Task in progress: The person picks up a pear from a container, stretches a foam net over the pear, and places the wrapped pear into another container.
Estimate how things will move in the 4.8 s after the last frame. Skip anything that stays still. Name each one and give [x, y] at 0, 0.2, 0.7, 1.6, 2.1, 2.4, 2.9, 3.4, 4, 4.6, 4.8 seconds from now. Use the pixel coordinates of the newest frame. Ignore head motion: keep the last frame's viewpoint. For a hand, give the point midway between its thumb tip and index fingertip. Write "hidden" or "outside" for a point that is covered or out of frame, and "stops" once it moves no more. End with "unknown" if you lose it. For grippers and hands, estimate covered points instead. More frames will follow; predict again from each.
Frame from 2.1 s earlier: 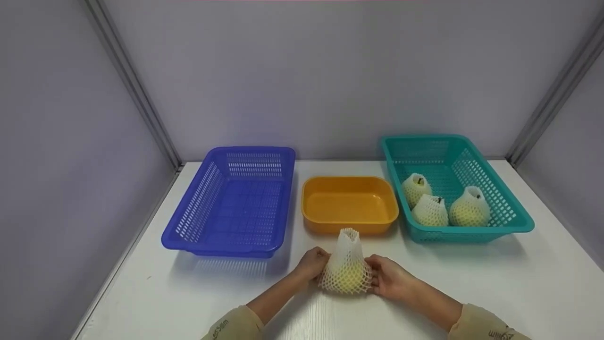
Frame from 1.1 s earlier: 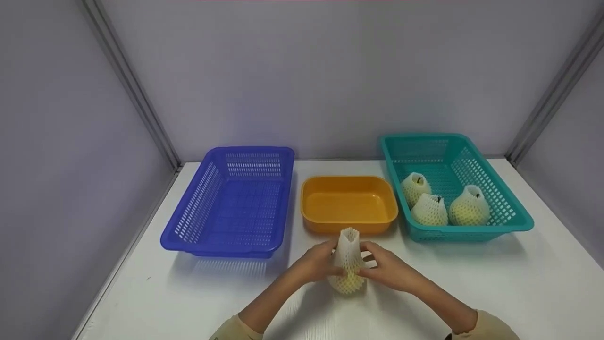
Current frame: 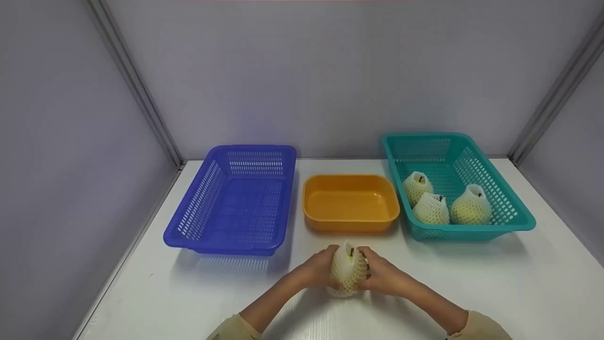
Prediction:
yellow pear in white foam net: [348, 269] [349, 269] [352, 245] [353, 212] [350, 213] [351, 213] [353, 219] [350, 218] [355, 221] [368, 226] [378, 222]
left hand: [340, 269] [339, 268] [345, 248] [342, 218] [338, 211] [340, 213] [347, 222] [350, 220] [351, 224] [359, 232] [367, 226]
right hand: [353, 268] [353, 267] [359, 244] [375, 209] [370, 219] [371, 222] [372, 218] [369, 217] [361, 222] [366, 225] [378, 219]

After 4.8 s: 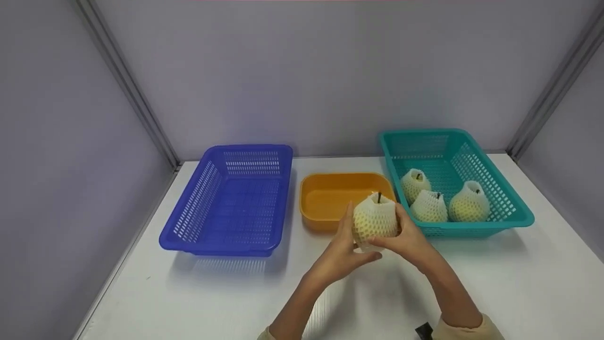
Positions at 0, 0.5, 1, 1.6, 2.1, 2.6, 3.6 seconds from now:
yellow pear in white foam net: [375, 221] [408, 201] [427, 195] [429, 191] [443, 174] [465, 139] [464, 152]
left hand: [363, 226] [393, 223] [416, 218] [415, 214] stops
right hand: [375, 219] [411, 200] [430, 193] [432, 188] [446, 171] [465, 136] [472, 144]

